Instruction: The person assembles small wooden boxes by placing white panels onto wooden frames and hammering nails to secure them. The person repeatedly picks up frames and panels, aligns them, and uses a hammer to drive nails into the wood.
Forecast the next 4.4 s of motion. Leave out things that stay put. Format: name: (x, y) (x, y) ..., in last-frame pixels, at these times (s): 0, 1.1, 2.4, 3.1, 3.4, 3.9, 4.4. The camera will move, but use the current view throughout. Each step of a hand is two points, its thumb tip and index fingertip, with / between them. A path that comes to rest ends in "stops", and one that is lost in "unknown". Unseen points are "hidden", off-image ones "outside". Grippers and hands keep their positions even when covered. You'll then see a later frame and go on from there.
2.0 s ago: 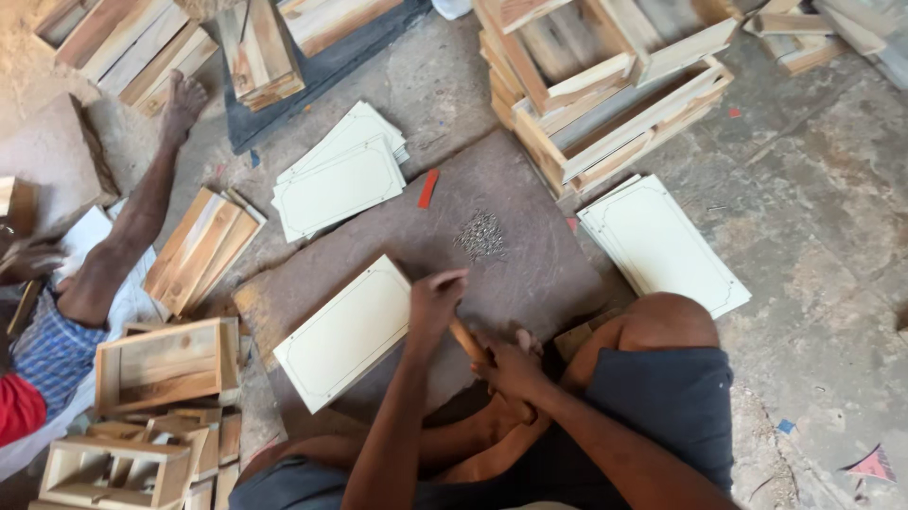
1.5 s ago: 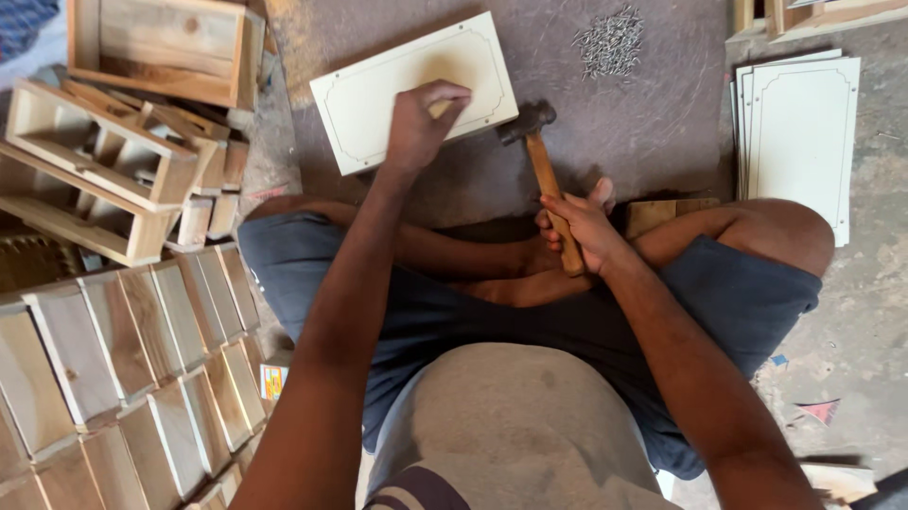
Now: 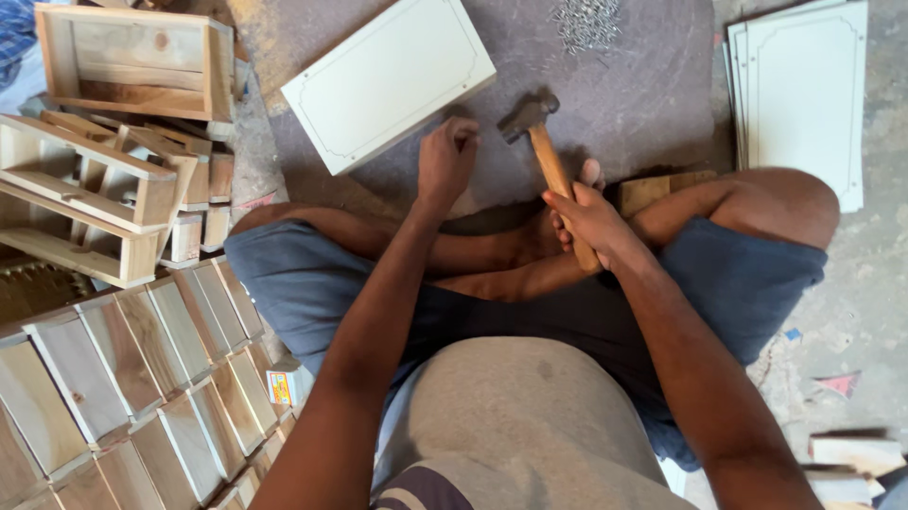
wooden-handled hammer: (553, 170) (539, 124) (583, 197) (545, 189) (550, 172) (516, 184) (454, 149)
wooden box with white top: (389, 81) (389, 81) (410, 79) (419, 66) (419, 66) (415, 58) (422, 59)
left hand: (472, 133)/(470, 126) (482, 84)/(479, 74) (490, 89)/(483, 22) (561, 73)/(563, 69) (345, 124)/(348, 114) (386, 129)/(382, 123) (387, 127)/(383, 122)
right hand: (545, 193)/(550, 203) (539, 173)/(553, 155) (570, 213)/(578, 220) (542, 211)/(556, 212) (540, 204)/(556, 204) (508, 216)/(525, 213) (456, 190)/(469, 174)

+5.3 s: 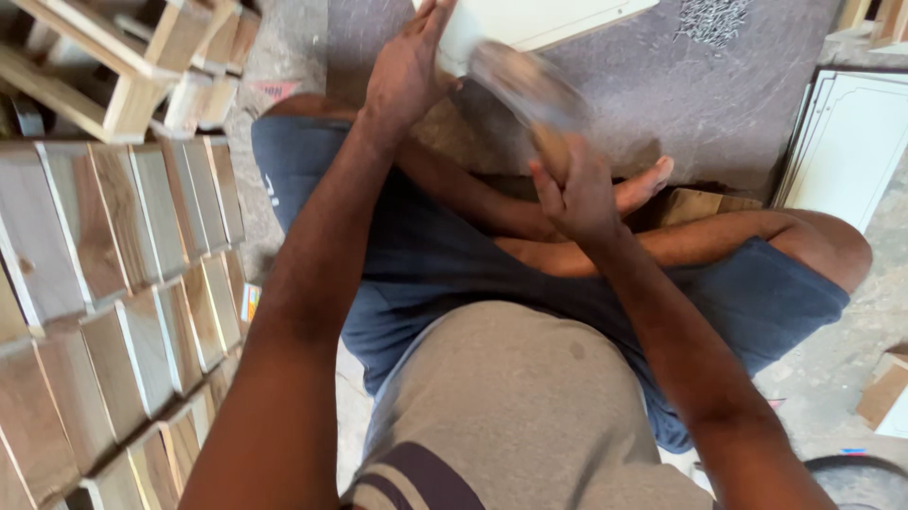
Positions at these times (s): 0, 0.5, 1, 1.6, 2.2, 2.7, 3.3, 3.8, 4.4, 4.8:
wooden-handled hammer: (549, 142) (574, 208) (597, 235) (632, 277) (632, 277) (632, 277) (632, 277) (632, 277) (632, 277) (605, 267)
wooden box with white top: (539, 11) outside (660, 159) outside (859, 411) (881, 364) (903, 394) stops
wooden box frame: hidden hidden hidden outside outside outside outside outside (595, 71) (592, 32)
left hand: (459, 81)/outside (487, 87)/outside (626, 213)/(638, 120) (590, 159)/(601, 119) unknown
right hand: (533, 156)/(547, 127) (563, 228)/(577, 216) (624, 261)/(702, 213) outside (889, 429)/(895, 436) (888, 381)/(892, 393) outside outside (633, 198)/(622, 178) (590, 291)/(620, 239)

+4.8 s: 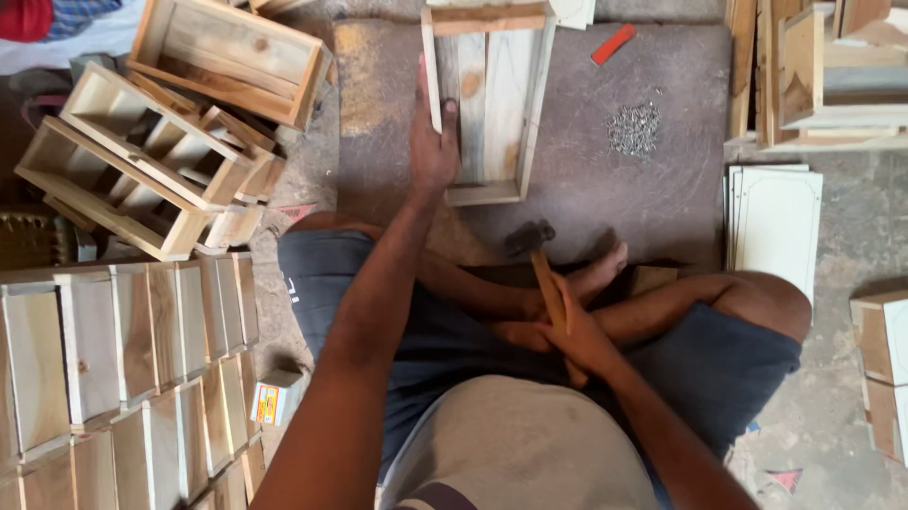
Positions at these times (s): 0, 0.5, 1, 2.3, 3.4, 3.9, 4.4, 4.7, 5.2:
wooden-handled hammer: (549, 290) (550, 286) (492, 129) (662, 159) (572, 304) stops
wooden box frame: (487, 102) (493, 124) (500, 134) (485, 158) (485, 150) (500, 153) (470, 158) (453, 205) (477, 202)
white panel with printed border: (777, 234) (777, 234) (777, 234) (777, 234) (777, 234) (801, 251) (794, 188) (480, 162) (475, 153)
left hand: (451, 109)/(422, 69) (453, 131)/(424, 92) (458, 139)/(430, 103) (519, 165)/(509, 110) (533, 164)/(504, 110) (537, 158)/(516, 105) (452, 134)/(468, 118) (399, 168)/(378, 130) (388, 186)/(391, 156)
right hand: (541, 315)/(559, 265) (543, 309)/(554, 269) (529, 191)/(522, 133) (653, 187)/(643, 186) (813, 240)/(849, 234) (773, 282)/(830, 262) (705, 239)/(798, 173) (505, 218)/(491, 154) (511, 203)/(523, 159)

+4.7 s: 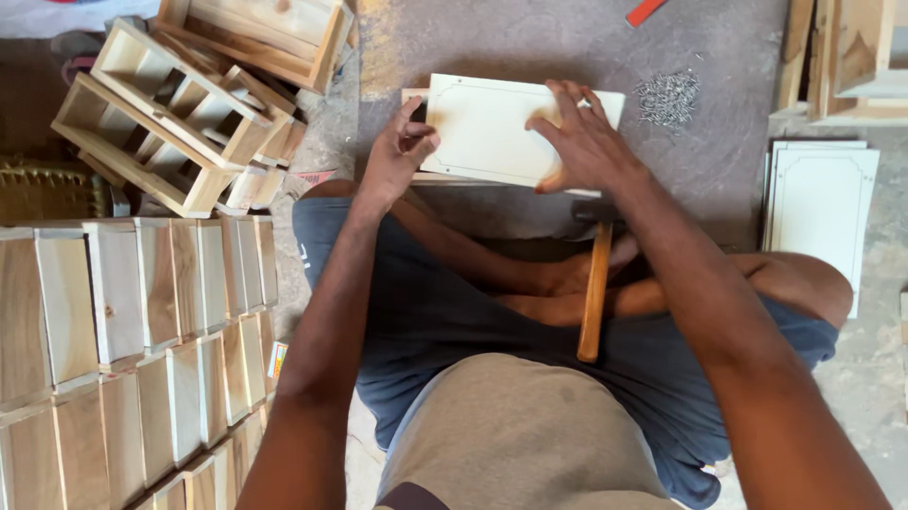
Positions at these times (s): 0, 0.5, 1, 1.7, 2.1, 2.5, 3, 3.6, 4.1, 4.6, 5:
wooden-handled hammer: (597, 280) (597, 280) (597, 280) (597, 280) (597, 280) (597, 280) (597, 280) (597, 280) (597, 280) (646, 206) (611, 178)
wooden box frame: (490, 178) (514, 176) (496, 154) (489, 152) (485, 155) (478, 157) (454, 160) stops
white panel with printed border: (521, 133) (516, 124) (495, 99) (494, 96) (500, 92) (498, 96) (494, 89) (491, 98) stops
left hand: (436, 138)/(415, 97) (423, 156)/(426, 124) (409, 145)/(415, 120) (542, 63)/(540, 31) (573, 54)/(568, 37) (571, 55)/(568, 40) (653, 105)/(641, 99) (563, 109)/(564, 105) (565, 136)/(563, 130) stops
right hand: (544, 194)/(533, 125) (551, 178)/(566, 131) (570, 154)/(579, 131) (574, 148)/(582, 127) (582, 146)/(589, 125) (581, 146)/(588, 125) (587, 150)/(591, 136) (582, 149)/(586, 128) (579, 159)/(600, 123) (635, 230)/(662, 200) (610, 204)/(627, 200)

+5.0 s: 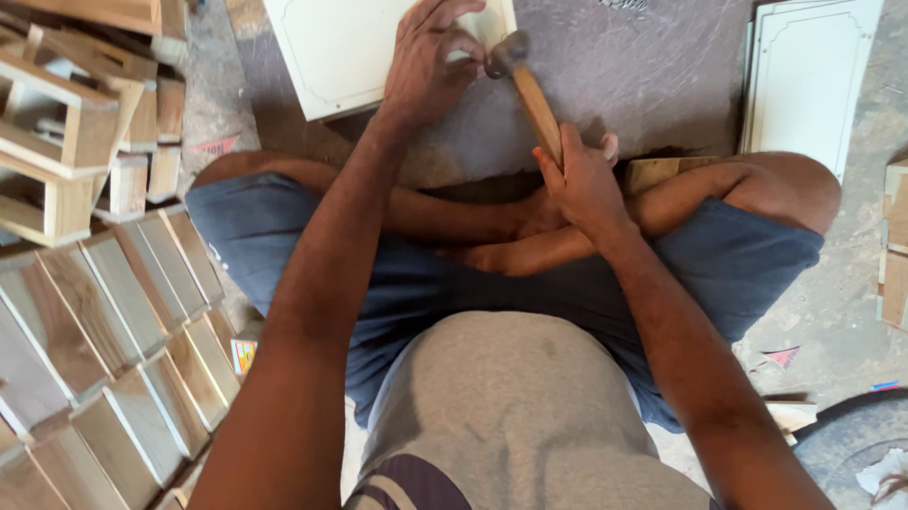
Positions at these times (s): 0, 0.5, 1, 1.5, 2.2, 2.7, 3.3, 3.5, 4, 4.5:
wooden-handled hammer: (539, 116) (545, 122) (586, 193) (559, 179) (546, 176) (538, 175) (517, 171) (489, 150) (443, 114) (446, 116)
wooden box frame: (366, 109) (366, 109) (427, 91) (448, 62) (455, 67) (455, 67) (445, 36) (443, 34) (443, 33) (451, 27)
white panel with printed border: (383, 35) (396, 35) (413, 36) (420, 22) outside outside outside outside outside (414, 6)
left hand: (476, 73)/(476, 71) (473, 79)/outside (360, 136)/outside (376, 120)/outside outside (385, 83)/(391, 74) (381, 81)/(382, 72) stops
right hand: (538, 150)/(557, 141) (555, 156)/(572, 149) (573, 218)/(577, 220) (542, 205)/(556, 211) (542, 198)/(555, 187) (529, 202)/(538, 197) (509, 197)/(525, 201) (485, 186)/(504, 184) (452, 148)/(462, 127) (457, 153)/(466, 130)

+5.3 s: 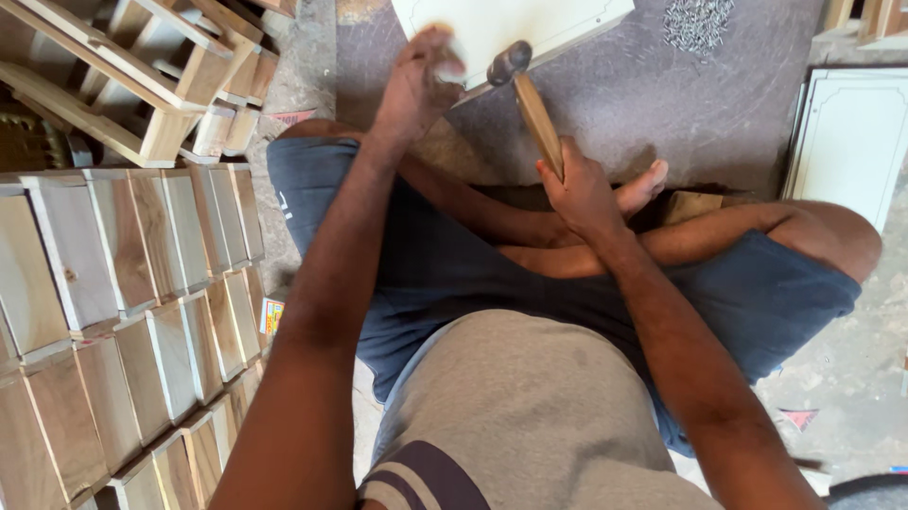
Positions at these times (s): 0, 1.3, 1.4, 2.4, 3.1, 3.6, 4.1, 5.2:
wooden-handled hammer: (541, 127) (609, 170) (602, 154) (674, 183) (633, 174) (592, 172) (598, 177) (615, 148)
wooden box frame: (553, 54) (517, 38) (503, 35) (468, 105) (461, 111) stops
white panel with printed border: (511, 24) (551, 68) (537, 70) (482, 31) (483, 47) (513, 48) (513, 48) (487, 30)
left hand: (462, 104)/(460, 72) (484, 110)/(452, 28) (484, 109)/(447, 28) (409, 57)/(383, 26) (397, 93)/(365, 82) (545, 67)/(547, 31) (665, 24)/(658, 27) (561, 68)/(563, 64)
right hand: (536, 161)/(550, 149) (586, 213)/(598, 201) (580, 198)/(596, 182) (645, 203)/(645, 211) (605, 185)/(601, 200) (576, 194)/(575, 207) (584, 192)/(590, 201) (602, 185)/(619, 180)

